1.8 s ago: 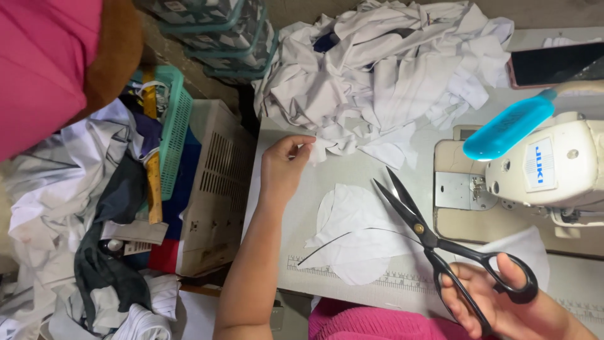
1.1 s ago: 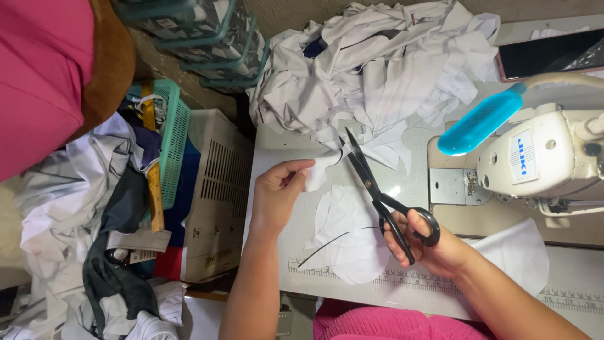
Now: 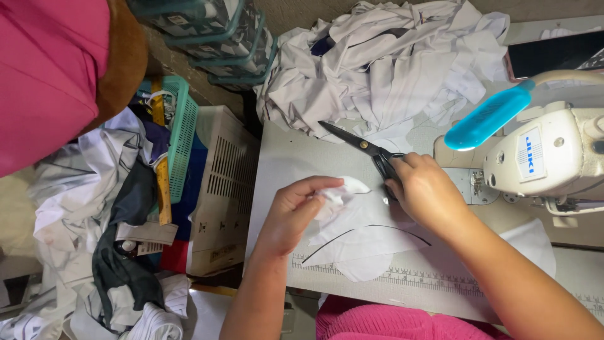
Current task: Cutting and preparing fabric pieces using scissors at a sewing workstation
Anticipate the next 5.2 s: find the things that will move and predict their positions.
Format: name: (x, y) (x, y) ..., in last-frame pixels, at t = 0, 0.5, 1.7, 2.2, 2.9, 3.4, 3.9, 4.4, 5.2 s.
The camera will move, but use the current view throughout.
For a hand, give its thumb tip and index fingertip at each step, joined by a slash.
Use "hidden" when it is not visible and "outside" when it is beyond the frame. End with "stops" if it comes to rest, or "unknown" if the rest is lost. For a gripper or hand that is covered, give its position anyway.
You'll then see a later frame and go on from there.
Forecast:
small white fabric piece with black line: (338, 195) (358, 202) (349, 210) (348, 210) (359, 215) stops
white triangular fabric piece: (394, 137) (394, 137) (394, 137) (394, 137) (390, 132) (383, 134) (380, 202) (354, 202) (371, 208)
left hand: (324, 199)/(340, 182) (335, 206)/(337, 186) (324, 204)/(322, 199) (322, 202)/(320, 196) (345, 179)/(336, 158) (348, 174)/(347, 151) (377, 200)/(383, 178) (352, 206)/(346, 200) (376, 225)/(379, 204)
right hand: (391, 185)/(392, 163) (385, 199)/(379, 205) (387, 205)/(387, 200) (385, 202)/(390, 195) (397, 145)/(401, 139) (412, 140)/(412, 139) (414, 182)/(408, 183) (406, 194)/(399, 182) (415, 185)/(403, 180)

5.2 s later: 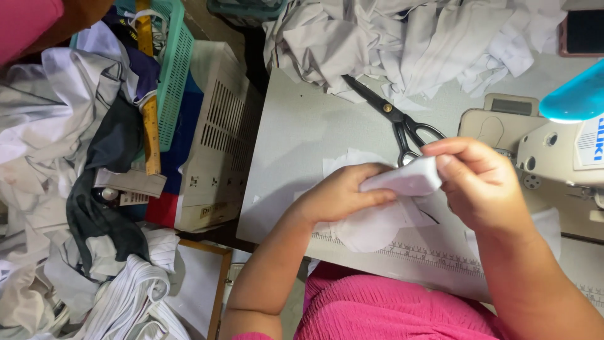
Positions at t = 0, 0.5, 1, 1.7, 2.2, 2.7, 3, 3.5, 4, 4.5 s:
white triangular fabric piece: (404, 179) (406, 163) (410, 164) (381, 172) (363, 211) (368, 221) stops
white fabric panel with striped edge: hidden hidden hidden hidden hidden hidden hidden hidden (385, 66) (375, 41)
left hand: (391, 198)/(395, 176) (284, 159)/(285, 175) (373, 180)/(363, 147) (333, 181)/(347, 161) (317, 224)/(318, 220) (324, 243)/(324, 238) (322, 247)/(323, 239) (331, 200)/(328, 189) (380, 78)/(385, 67) (373, 17)/(375, 18)
right hand: (442, 160)/(429, 152) (472, 148)/(468, 139) (452, 156)/(445, 147) (428, 166)/(423, 154) (409, 221)/(404, 210) (414, 236)/(410, 223) (412, 233)/(409, 219) (423, 213)/(427, 200) (426, 201)/(422, 192) (437, 197)/(426, 190)

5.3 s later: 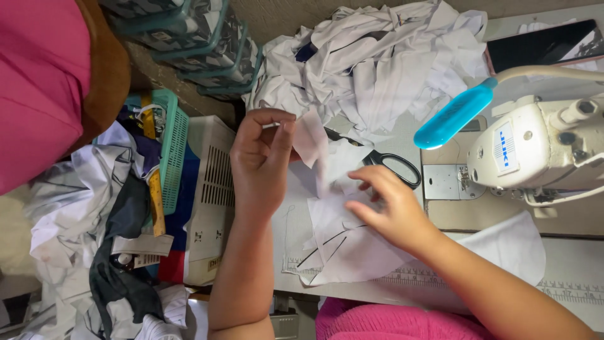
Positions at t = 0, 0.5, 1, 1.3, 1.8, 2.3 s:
white fabric panel with striped edge: (321, 151) (321, 173) (363, 183) (349, 193) (351, 294) (310, 129)
left hand: (285, 124)/(291, 120) (247, 154)/(237, 140) (345, 174)/(344, 170) (309, 175)/(312, 169) (294, 286)/(314, 285) (242, 142)/(247, 124)
right hand: (348, 204)/(350, 181) (365, 182)/(364, 173) (371, 172)/(370, 154) (367, 203)/(369, 188) (416, 297)/(415, 298) (353, 128)/(352, 121)

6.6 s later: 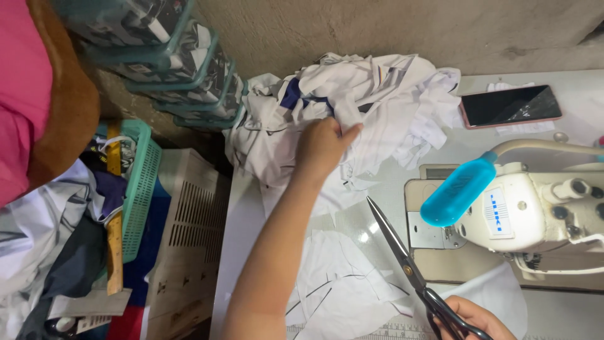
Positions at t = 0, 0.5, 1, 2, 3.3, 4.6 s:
black tailor's scissors: hidden hidden (349, 220) (365, 253) (395, 260) (415, 259)
large white cloth: (357, 102) (337, 108) (326, 121) (314, 79) (316, 39) (337, 68)
left hand: (355, 128)/(338, 142) (293, 106)/(296, 101) (278, 155)/(281, 135) (250, 59)/(255, 56) outside (324, 30)/(317, 25)

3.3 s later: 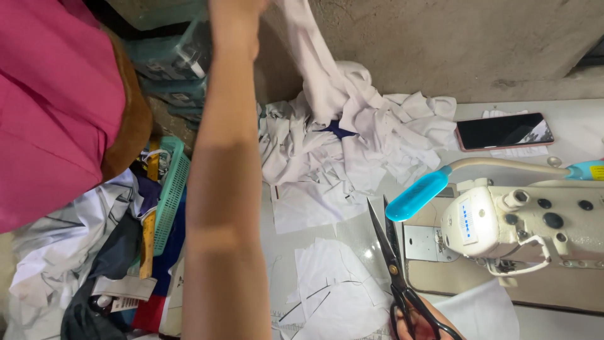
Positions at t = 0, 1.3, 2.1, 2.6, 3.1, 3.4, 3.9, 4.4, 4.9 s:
black tailor's scissors: (394, 270) (399, 261) (397, 261) (407, 256) (378, 237) (353, 206) (345, 198) (352, 195) (352, 195)
large white cloth: (323, 71) (339, 94) (308, 84) (320, 97) stops
small white fabric scrap: hidden hidden hidden (382, 158) (313, 133) (298, 188) (306, 231) (331, 249) (325, 269)
left hand: (285, 7)/(293, 4) (324, 66)/(318, 62) (305, 71)/(301, 52) (370, 165)/(376, 165) (309, 126)/(308, 113) (301, 178)/(292, 173) (305, 226)/(303, 218) (332, 249)/(330, 241) (305, 276)/(306, 266)
right hand: (408, 291)/(399, 314) (451, 333)/(400, 304) (448, 332)/(398, 298) (453, 329)/(406, 288) (397, 298)/(401, 275) (378, 251)/(389, 231) (378, 237)/(380, 212) (337, 248)/(338, 246) (350, 270)/(350, 266)

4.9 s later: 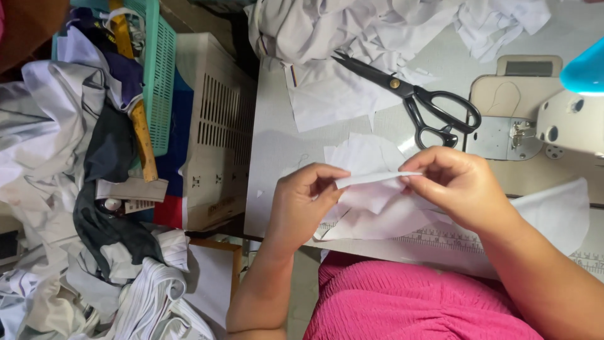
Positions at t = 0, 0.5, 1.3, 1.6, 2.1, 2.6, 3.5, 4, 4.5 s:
small white fabric scrap: (376, 182) (362, 188) (392, 183) stops
white fabric scrap: hidden hidden hidden (498, 11) (449, 39) (411, 148) (384, 165) (401, 158) (396, 222)
left hand: (345, 188)/(347, 177) (344, 185)/(334, 184) (449, 73)/(455, 66) (464, 31)/(482, 24) outside (404, 115)/(406, 111) (373, 155)/(372, 128) (370, 150)/(381, 135) (369, 214)/(372, 211)
right hand: (403, 181)/(403, 176) (384, 174)/(382, 165) (391, 234)/(397, 223) (406, 234)/(409, 222) (426, 188)/(417, 187) (430, 133)/(437, 118) (388, 157)/(390, 154) (415, 159)/(413, 156) (418, 225)/(412, 217)

